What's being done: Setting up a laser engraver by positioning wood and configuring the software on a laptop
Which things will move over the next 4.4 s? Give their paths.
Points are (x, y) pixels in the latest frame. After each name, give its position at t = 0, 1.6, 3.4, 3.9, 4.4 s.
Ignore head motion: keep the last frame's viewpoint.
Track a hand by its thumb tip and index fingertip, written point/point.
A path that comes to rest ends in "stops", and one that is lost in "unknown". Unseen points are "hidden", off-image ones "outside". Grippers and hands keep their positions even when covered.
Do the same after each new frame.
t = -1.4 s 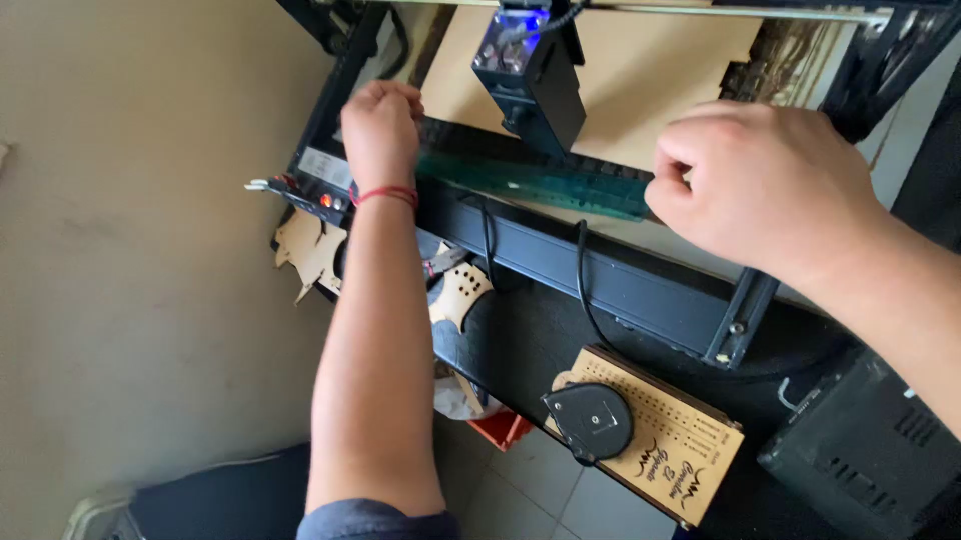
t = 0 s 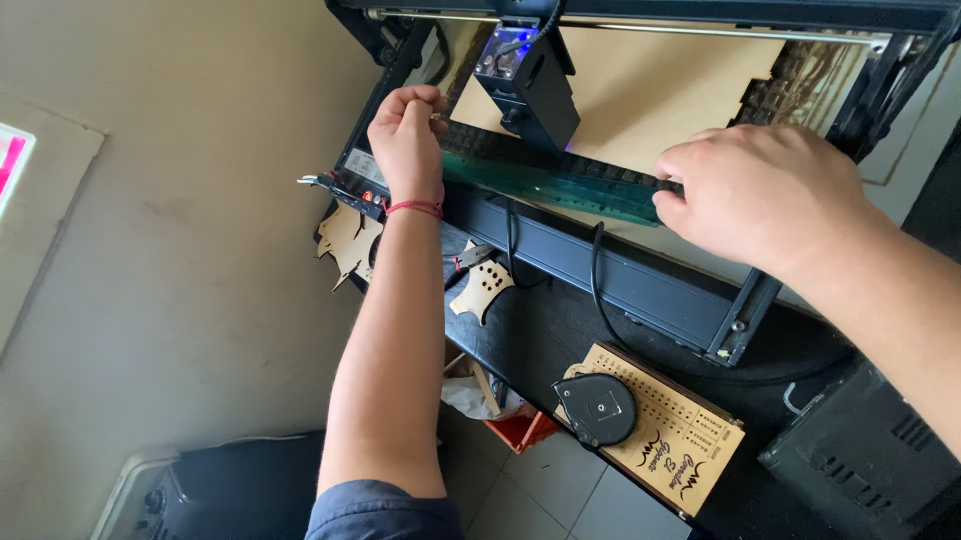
green translucent ruler: (548, 186) (528, 196) hidden hidden hidden
left hand: (424, 108)/(440, 95) (398, 108)/(413, 92) unknown
right hand: (679, 188)/(717, 211) (602, 213)/(632, 222) unknown

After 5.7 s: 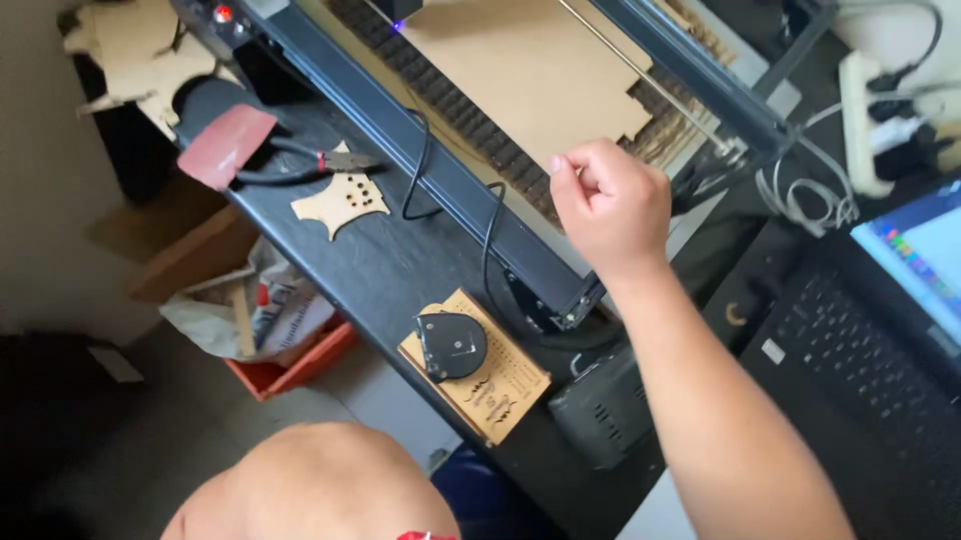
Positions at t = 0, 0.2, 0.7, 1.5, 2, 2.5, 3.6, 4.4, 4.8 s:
black laser head module: (398, 8) (398, 8) (398, 8) outside outside outside outside stops
left hand: (220, 117)/(236, 122) (284, 135)/(297, 140) outside outside outside outside outside outside outside
right hand: (564, 153)/(567, 173) (563, 155)/(565, 174) (568, 154)/(574, 177) (553, 166)/(557, 187) (547, 168)/(556, 187) (545, 167)/(554, 191) stops

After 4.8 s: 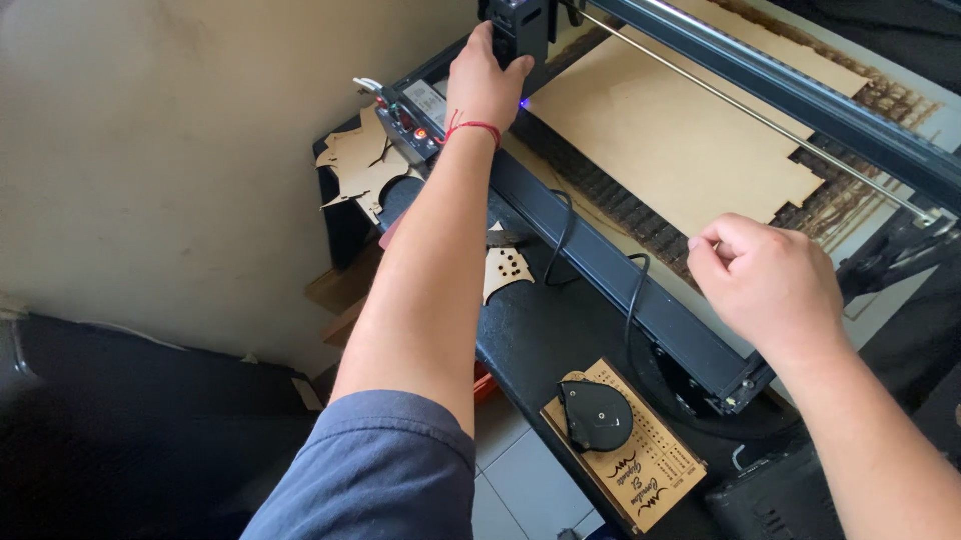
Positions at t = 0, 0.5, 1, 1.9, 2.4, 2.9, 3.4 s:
left hand: (527, 58)/(495, 25) (527, 56)/(502, 32) (528, 57)/(507, 38) (492, 50)/(495, 29) (483, 45)/(493, 26) (518, 50)/(510, 26) (523, 48)/(517, 19)

